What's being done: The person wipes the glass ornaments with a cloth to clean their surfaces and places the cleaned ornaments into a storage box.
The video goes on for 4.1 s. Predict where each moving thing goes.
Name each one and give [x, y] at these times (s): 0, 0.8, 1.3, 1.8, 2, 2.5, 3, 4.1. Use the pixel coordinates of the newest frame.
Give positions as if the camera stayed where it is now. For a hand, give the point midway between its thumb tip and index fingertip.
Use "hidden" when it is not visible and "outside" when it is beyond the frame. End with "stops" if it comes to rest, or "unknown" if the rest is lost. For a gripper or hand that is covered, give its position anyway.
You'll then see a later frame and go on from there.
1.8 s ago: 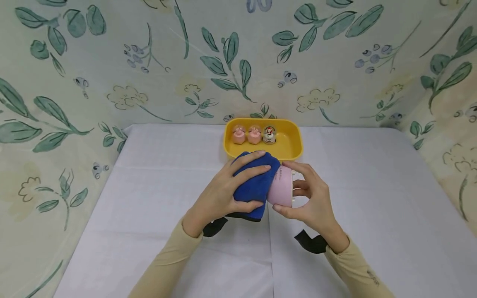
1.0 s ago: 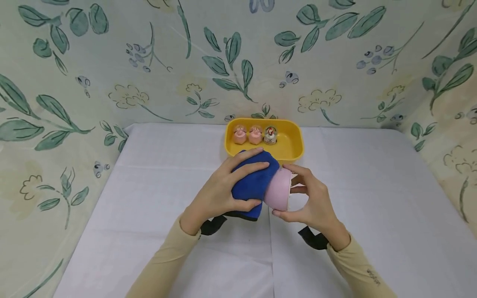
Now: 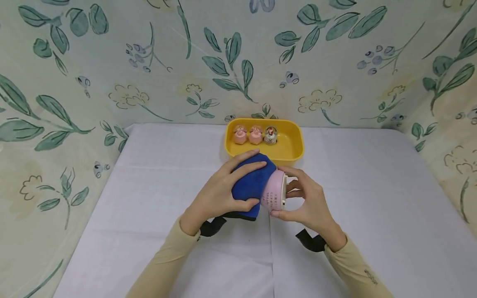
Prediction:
right hand: [278, 189] [279, 190] [279, 183] [277, 189] [279, 183] [275, 188] [278, 179] [283, 179]

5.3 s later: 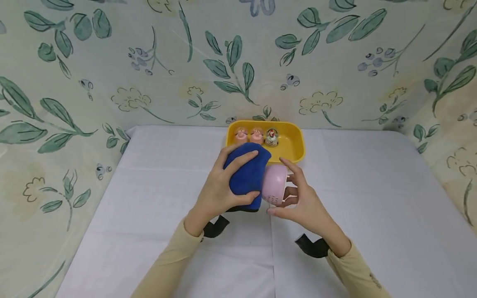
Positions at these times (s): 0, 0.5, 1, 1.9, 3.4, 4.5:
blue cleaning cloth: [246, 176] [245, 171] [243, 169] [258, 181] [252, 183] [251, 182]
large snow globe with pink base: [268, 182] [269, 179] [265, 178] [268, 199] [285, 187] [274, 184]
left hand: [262, 176] [259, 169] [250, 164] [270, 180] [265, 179] [265, 181]
right hand: [278, 184] [281, 184] [273, 186] [278, 181] [302, 187] [284, 182]

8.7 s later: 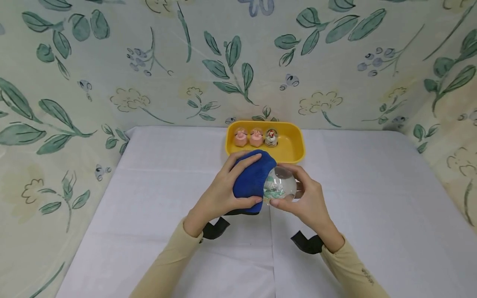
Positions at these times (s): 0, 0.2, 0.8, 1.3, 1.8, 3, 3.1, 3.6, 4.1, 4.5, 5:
blue cleaning cloth: [251, 181] [250, 181] [253, 181] [246, 180] [251, 181] [253, 181] [248, 178] [251, 180] [243, 183] [227, 184] [226, 194]
large snow globe with pink base: [273, 185] [271, 184] [273, 182] [267, 184] [272, 182] [275, 181] [269, 180] [274, 180] [275, 178] [281, 166] [286, 151]
left hand: [265, 179] [263, 177] [265, 179] [260, 175] [265, 179] [266, 177] [263, 175] [264, 177] [256, 180] [240, 180] [239, 191]
right hand: [279, 183] [278, 181] [279, 181] [277, 187] [281, 183] [279, 179] [278, 182] [279, 180] [284, 175] [290, 159] [293, 142]

